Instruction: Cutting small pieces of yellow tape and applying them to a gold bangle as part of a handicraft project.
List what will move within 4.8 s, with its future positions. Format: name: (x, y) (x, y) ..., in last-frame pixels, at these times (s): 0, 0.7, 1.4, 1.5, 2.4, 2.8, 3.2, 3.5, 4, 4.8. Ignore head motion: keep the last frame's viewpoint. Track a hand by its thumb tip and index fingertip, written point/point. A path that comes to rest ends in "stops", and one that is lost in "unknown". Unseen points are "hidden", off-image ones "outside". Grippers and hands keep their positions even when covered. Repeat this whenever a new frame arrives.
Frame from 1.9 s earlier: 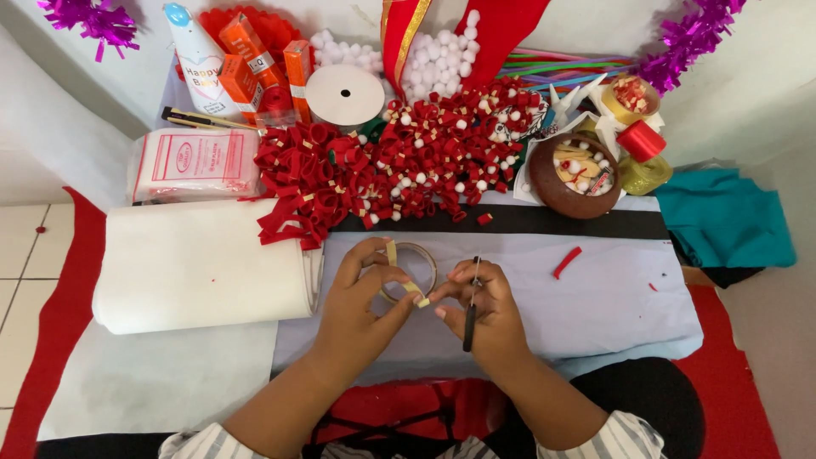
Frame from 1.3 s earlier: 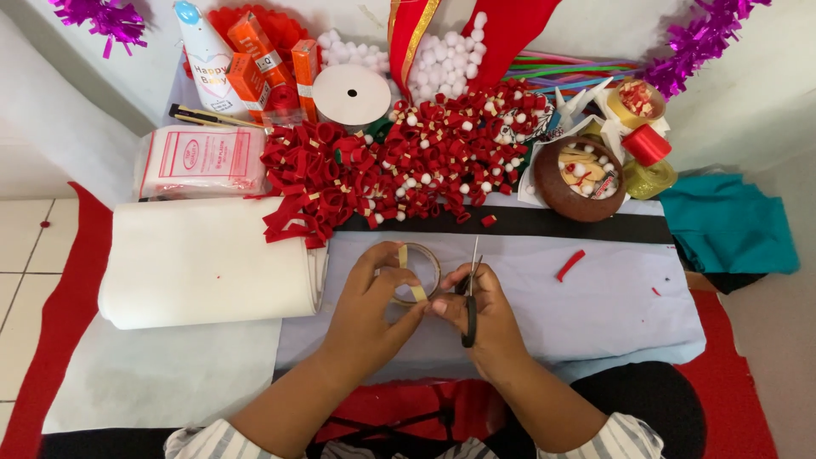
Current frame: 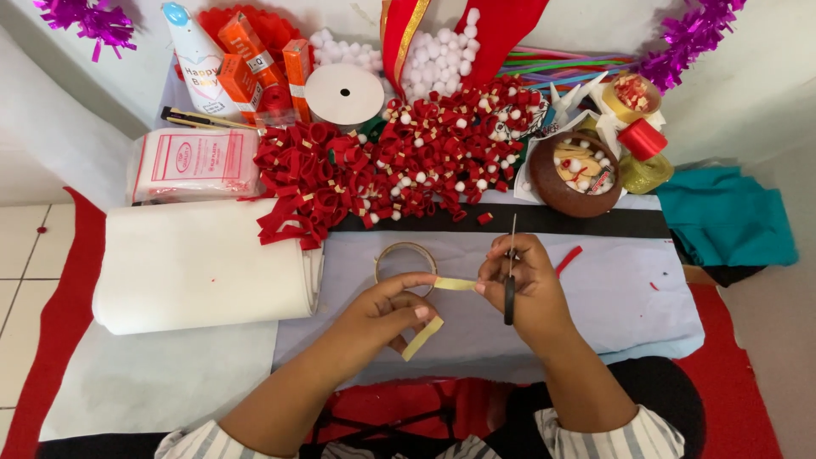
black-handled scissors: (510, 274) (484, 283) (503, 277) (498, 279) (467, 294) (471, 304) (481, 344) (479, 341) stops
strip of yellow tape: (446, 286) (429, 281) (435, 281) (429, 280) (421, 289) (424, 302) (423, 345) stops
left hand: (425, 309)/(440, 283) (421, 298)/(418, 260) (423, 299)/(426, 270) (421, 296)/(419, 262) (419, 306)/(414, 269) (418, 322)/(422, 275) (408, 363)/(428, 323) stops
right hand: (478, 286)/(495, 257) (448, 299)/(471, 270) (467, 296)/(482, 265) (464, 297)/(477, 267) (432, 307)/(453, 279) (447, 335)/(447, 300) (477, 381)/(459, 356) (472, 375)/(454, 350) (470, 372)/(453, 350) (471, 368)/(452, 349)

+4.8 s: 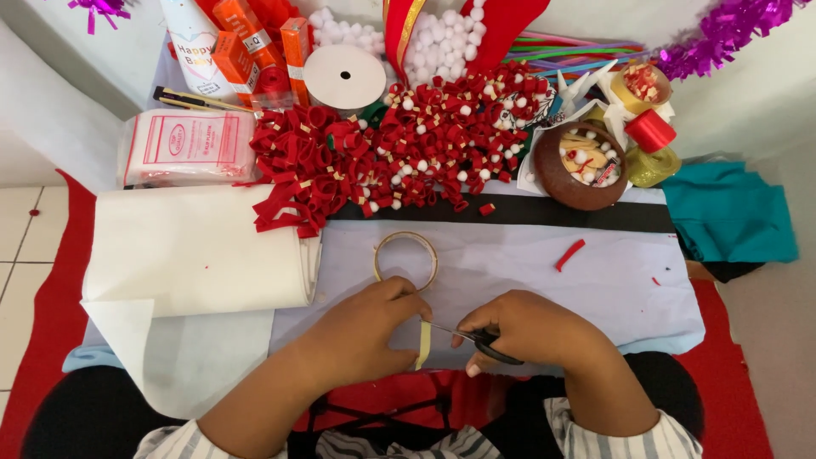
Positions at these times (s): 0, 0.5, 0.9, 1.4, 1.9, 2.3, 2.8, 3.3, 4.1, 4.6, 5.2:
black-handled scissors: (477, 339) (492, 300) (491, 268) (489, 264) (587, 212) (637, 172) (636, 175) (628, 175) (675, 179) (480, 303) (459, 298)
strip of yellow tape: (423, 342) (415, 326) (423, 339) (433, 359) (428, 351) (427, 348) (427, 348) (427, 347) (429, 345) (400, 284) (408, 299)
small piece of yellow tape: hidden hidden (442, 279) (448, 275) (538, 221) (604, 183) (601, 188) stops
left hand: (411, 361)/(431, 318) (410, 343)/(429, 304) (423, 351)/(437, 280) (435, 373)/(447, 273) (426, 365)/(435, 274) (425, 362)/(437, 278) (428, 361)/(441, 284) (424, 361)/(442, 287) (424, 361)/(444, 285) (399, 288)/(400, 265) (408, 303)/(413, 284)
right hand: (474, 368)/(454, 348) (474, 328)/(470, 300) (449, 282)/(468, 254) (453, 277)/(465, 258) (541, 224)/(562, 206) (610, 182)/(622, 170) (604, 182)/(622, 170) (595, 187)/(615, 173) (637, 173)/(652, 175) (463, 336)/(469, 297) (455, 308)/(450, 286)

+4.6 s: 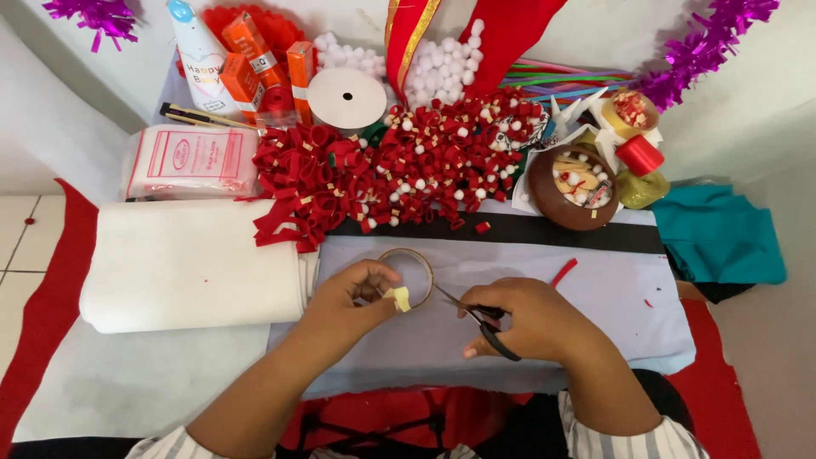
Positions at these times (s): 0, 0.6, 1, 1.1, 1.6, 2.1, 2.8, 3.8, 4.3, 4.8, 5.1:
black-handled scissors: (477, 319) (457, 313) (456, 314) (455, 314) (455, 322) (455, 324) (455, 321) (462, 329) (465, 328) (464, 328) (457, 332)
strip of yellow tape: (399, 298) (406, 313) (417, 324) (416, 325) (415, 325) stops
left hand: (398, 302)/(399, 280) (406, 318)/(412, 298) (416, 339)/(422, 318) (415, 338)/(422, 321) (415, 340)/(414, 334) (416, 340)/(416, 334) (413, 337)/(419, 333) (409, 330)/(418, 316) (408, 330)/(418, 317) (409, 331)/(419, 318) (407, 329)/(418, 309)
right hand: (460, 351)/(466, 313) (452, 323)/(448, 302) (452, 326)/(451, 305) (453, 329)/(451, 306) (450, 339)/(446, 317) (448, 342)/(446, 320) (450, 334)/(440, 311) (450, 344)/(453, 341) (447, 357)/(457, 350) (443, 356)/(457, 349) (443, 354)/(457, 344)

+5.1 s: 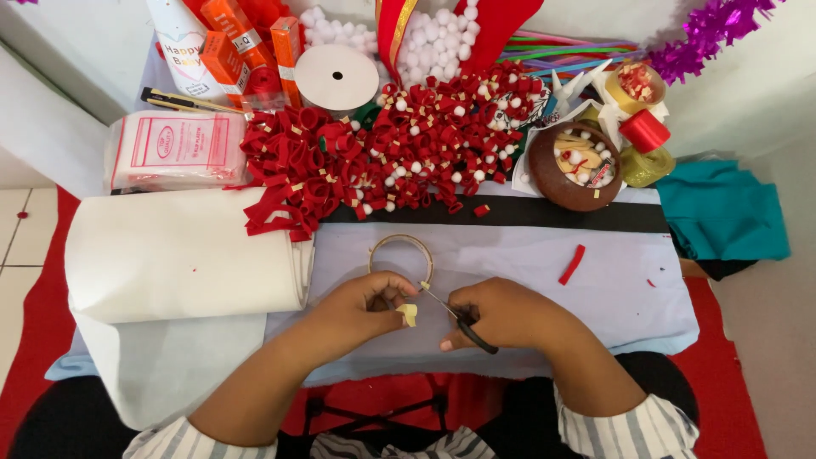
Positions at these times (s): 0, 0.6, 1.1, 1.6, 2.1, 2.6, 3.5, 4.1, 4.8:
black-handled scissors: (456, 319) (454, 327) (528, 325) (630, 305) (629, 309) (576, 289) (497, 289) (527, 334) (525, 319)
strip of yellow tape: (407, 314) (412, 311) (402, 303) (354, 296) (343, 302) (388, 301) (409, 303) (391, 292) (391, 292)
left hand: (405, 317)/(416, 296) (409, 320)/(431, 285) (403, 307)/(411, 278) (353, 310)/(365, 275) (336, 303)/(351, 278) (390, 306)/(397, 281) (405, 303)/(421, 288) (394, 287)/(402, 268) (394, 290)/(403, 272)
right hand: (442, 341)/(456, 330) (421, 347)/(462, 343) (452, 307)/(441, 345) (474, 312)/(469, 304) (471, 313)/(470, 308) (456, 302)/(458, 298) (436, 288)/(442, 292) (461, 318)/(476, 233) (490, 324)/(489, 255)

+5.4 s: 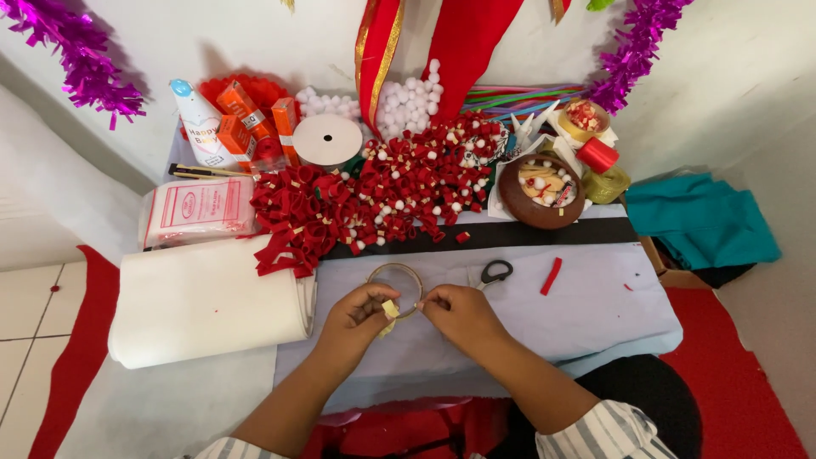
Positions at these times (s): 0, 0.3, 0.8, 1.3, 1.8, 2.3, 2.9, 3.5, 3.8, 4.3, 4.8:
small piece of yellow tape: (420, 305) (419, 305) (575, 205) (567, 208) stops
right hand: (420, 304)/(419, 313) (422, 303)/(419, 311) (575, 203)/(576, 211) (569, 207)/(571, 215) (566, 210)/(567, 215) (564, 210)/(566, 216) (565, 211)/(564, 219) (564, 209)/(564, 220) (566, 209)/(563, 222) (572, 208)/(568, 217) (576, 202)/(575, 220)

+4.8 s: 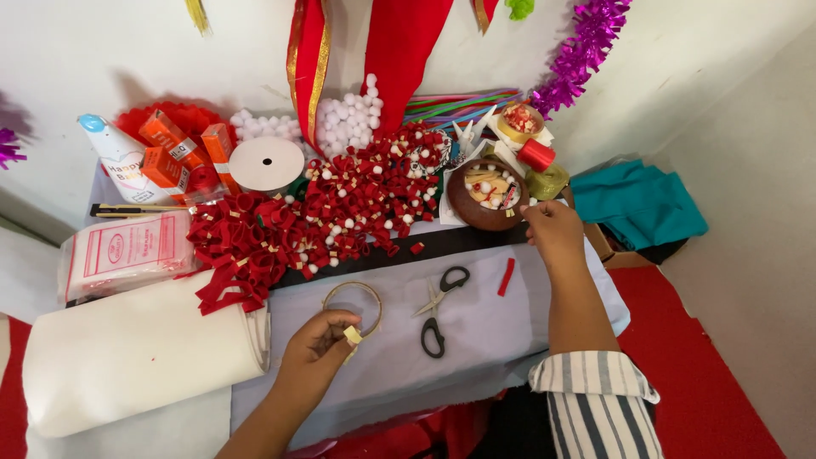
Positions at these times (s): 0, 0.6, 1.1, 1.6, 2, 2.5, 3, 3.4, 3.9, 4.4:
strip of yellow tape: (352, 338) (354, 338) (355, 338) (363, 339) (369, 350) (356, 332) (349, 322) (359, 324) (370, 331) (356, 345)
left hand: (355, 338)/(360, 322) (356, 339)/(363, 323) (357, 340)/(363, 322) (364, 343)/(365, 311) (375, 351)/(377, 320) (341, 347)/(357, 307) (336, 340)/(346, 295) (344, 339)/(350, 291) (359, 347)/(361, 298) (349, 344)/(360, 303)
right hand: (522, 204)/(524, 221) (512, 228)/(529, 251) (515, 218)/(532, 245) (369, 346)/(365, 327) (378, 343)/(372, 340) (410, 294)/(394, 285) (384, 331)/(386, 284) (377, 336)/(377, 320) (385, 332)/(392, 288) (381, 325)/(378, 299)

